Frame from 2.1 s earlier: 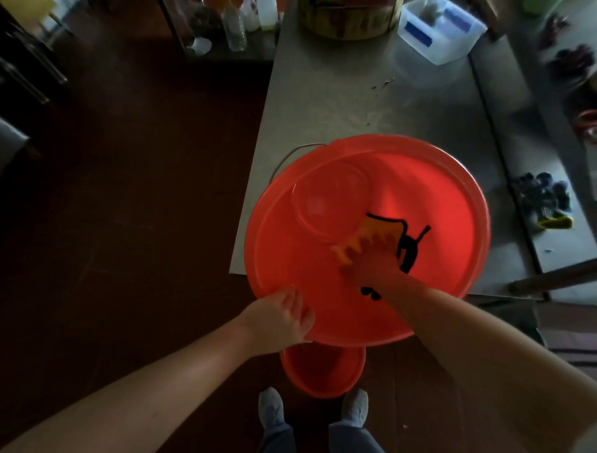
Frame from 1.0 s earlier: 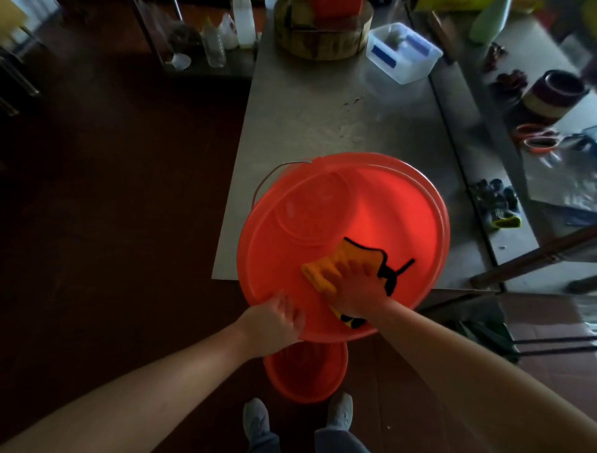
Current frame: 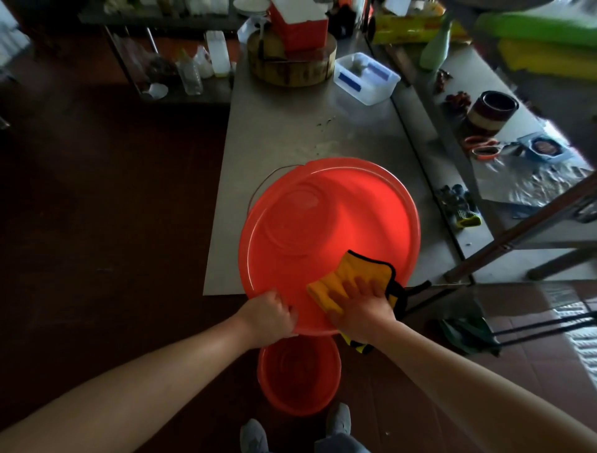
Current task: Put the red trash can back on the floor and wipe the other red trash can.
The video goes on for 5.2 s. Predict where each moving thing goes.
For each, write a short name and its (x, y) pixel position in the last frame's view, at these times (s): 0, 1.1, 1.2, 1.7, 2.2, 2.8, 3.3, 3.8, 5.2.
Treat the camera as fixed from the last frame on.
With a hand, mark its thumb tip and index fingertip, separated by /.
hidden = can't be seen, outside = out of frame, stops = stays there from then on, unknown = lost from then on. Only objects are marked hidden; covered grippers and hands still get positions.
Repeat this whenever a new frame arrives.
red plastic trash can with wire handle: (327, 243) (329, 241) (328, 241) (329, 246) (319, 227) (322, 224) (308, 221) (317, 213) (333, 236)
yellow cloth with black trim: (358, 287) (335, 286) (342, 295) (333, 281) (328, 260) (333, 280) (332, 272) (342, 265) (338, 248)
left hand: (292, 329)/(279, 309) (293, 323)/(281, 310) (292, 327)/(282, 307) (292, 336)/(284, 312) (288, 321)/(279, 302) (272, 305)/(267, 281) (265, 301)/(264, 274) (256, 275)/(254, 271) (288, 330)/(278, 300)
right hand: (327, 311)/(328, 289) (310, 305)/(312, 284) (317, 317)/(317, 291) (306, 291)/(308, 274) (297, 270)/(301, 263) (329, 325)/(314, 284) (343, 312)/(319, 283) (351, 301)/(325, 271) (312, 268)/(316, 252)

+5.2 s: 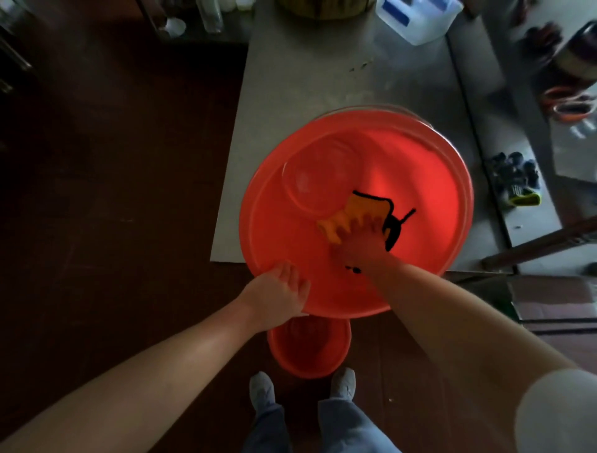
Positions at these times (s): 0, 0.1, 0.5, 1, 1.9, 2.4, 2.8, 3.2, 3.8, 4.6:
red plastic trash can with wire handle: (354, 209) (357, 211) (350, 211) (356, 215) (352, 212) (351, 207) (355, 200) (356, 197) (353, 203) (363, 200)
yellow cloth with black trim: (360, 222) (347, 232) (361, 230) (356, 267) (362, 274) (354, 249) (347, 223) (352, 230) (358, 270) (352, 228)
left hand: (294, 311)/(286, 277) (296, 313)/(289, 280) (302, 317)/(292, 283) (299, 305)/(287, 284) (295, 310)/(290, 276) (300, 306)/(282, 283) (312, 303)/(297, 274) (307, 291)/(290, 279) (301, 297)/(287, 270) (300, 298)/(290, 268)
right hand: (327, 243)/(334, 225) (318, 250)/(325, 231) (335, 254)/(339, 237) (330, 290)/(330, 261) (332, 297)/(339, 269) (329, 269)/(331, 249) (322, 241)/(320, 221) (326, 248)/(330, 235) (319, 282)/(335, 264) (312, 237)/(321, 235)

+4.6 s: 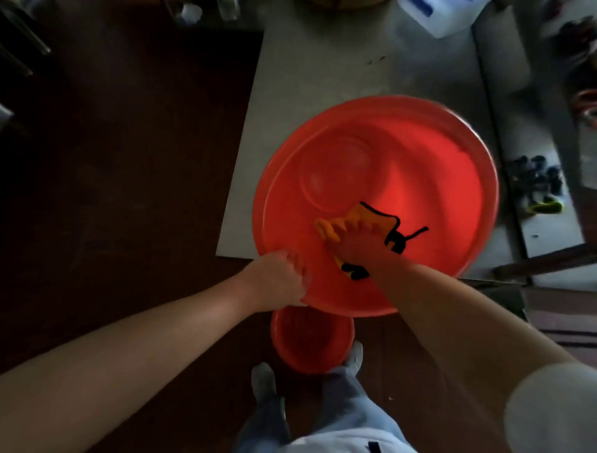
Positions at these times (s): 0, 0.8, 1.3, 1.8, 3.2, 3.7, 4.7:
red plastic trash can with wire handle: (372, 204) (368, 214) (353, 211) (379, 198) (387, 197) (376, 191) (384, 213)
yellow cloth with black trim: (360, 231) (358, 280) (377, 275) (383, 270) (387, 213) (359, 226) (417, 264)
left hand: (303, 300)/(295, 269) (283, 289)/(274, 268) (257, 252)/(264, 236) (316, 292)/(313, 261) (324, 305)/(309, 266) (334, 299)/(316, 266) (327, 308)/(311, 277)
right hand: (319, 238)/(328, 235) (319, 309)/(329, 265) (364, 319)/(350, 275) (365, 313)/(357, 264) (352, 225)/(356, 219) (326, 228)/(324, 217) (377, 277)/(388, 255)

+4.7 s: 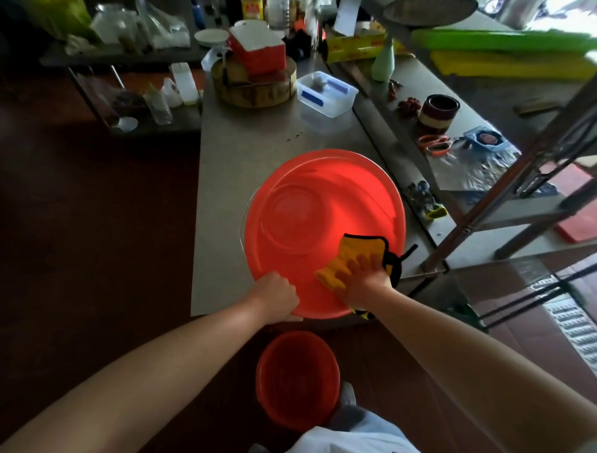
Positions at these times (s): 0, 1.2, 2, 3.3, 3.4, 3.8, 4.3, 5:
yellow cloth with black trim: (359, 266) (319, 254) (332, 277) (329, 259) (330, 269) (343, 275) (331, 274) (342, 269)
left hand: (301, 318)/(282, 299) (281, 312)/(264, 294) (278, 312)/(261, 284) (299, 307)/(275, 289) (295, 309)/(272, 289) (262, 290)/(254, 276) (296, 313)/(289, 286) (297, 308)/(285, 280)
right hand: (333, 284)/(338, 268) (298, 270)/(301, 255) (308, 300)/(310, 277) (308, 278)/(299, 259) (309, 292)/(303, 267) (349, 314)/(331, 282) (337, 315)/(320, 282) (334, 308)/(333, 278)

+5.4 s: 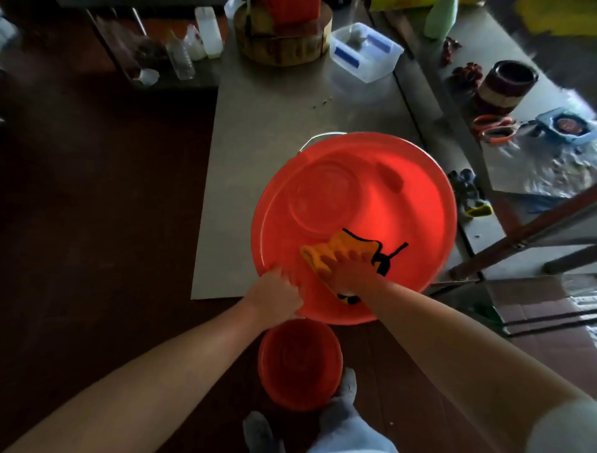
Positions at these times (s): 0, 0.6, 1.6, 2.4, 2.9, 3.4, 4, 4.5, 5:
red plastic trash can with wire handle: (352, 226) (355, 223) (353, 236) (343, 237) (358, 234) (359, 225) (347, 232) (339, 227) (336, 221)
yellow cloth with black trim: (343, 256) (338, 247) (373, 276) (372, 274) (358, 253) (348, 243) (359, 290) (348, 261) (335, 240)
left hand: (290, 317)/(278, 295) (293, 317)/(277, 293) (295, 302)/(289, 293) (268, 306)/(260, 297) (278, 310)/(269, 300) (287, 317)/(275, 299) (289, 316)/(280, 287) (287, 316)/(270, 291) (283, 318)/(266, 290)
right hand: (318, 274)/(320, 259) (307, 255)/(303, 246) (348, 297)/(352, 274) (347, 296)/(352, 276) (338, 276)/(335, 261) (320, 255)/(317, 240) (331, 313)/(331, 281) (323, 281)/(326, 260) (311, 265)/(314, 248)

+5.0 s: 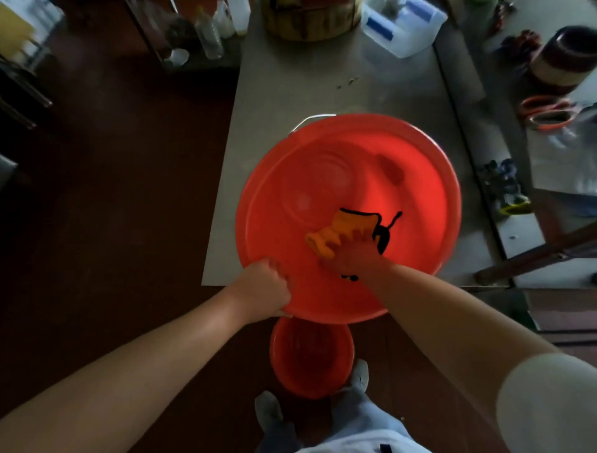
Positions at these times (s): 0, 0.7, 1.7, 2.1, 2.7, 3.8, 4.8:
red plastic trash can with wire handle: (347, 216) (343, 221) (362, 228) (362, 225) (361, 223) (365, 219) (365, 225)
yellow cloth with black trim: (347, 234) (361, 278) (371, 282) (360, 249) (343, 252) (373, 271) (377, 235)
left hand: (284, 314)/(269, 284) (248, 275)/(258, 245) (289, 317)/(277, 280) (303, 315)/(282, 287) (308, 320)/(289, 293) (308, 312)/(291, 282) (303, 306)/(287, 286)
right hand: (320, 260)/(325, 241) (364, 327)/(343, 282) (344, 298)/(352, 280) (331, 259)/(336, 246) (310, 262)/(313, 239) (344, 283)/(352, 263) (346, 254)/(356, 244)

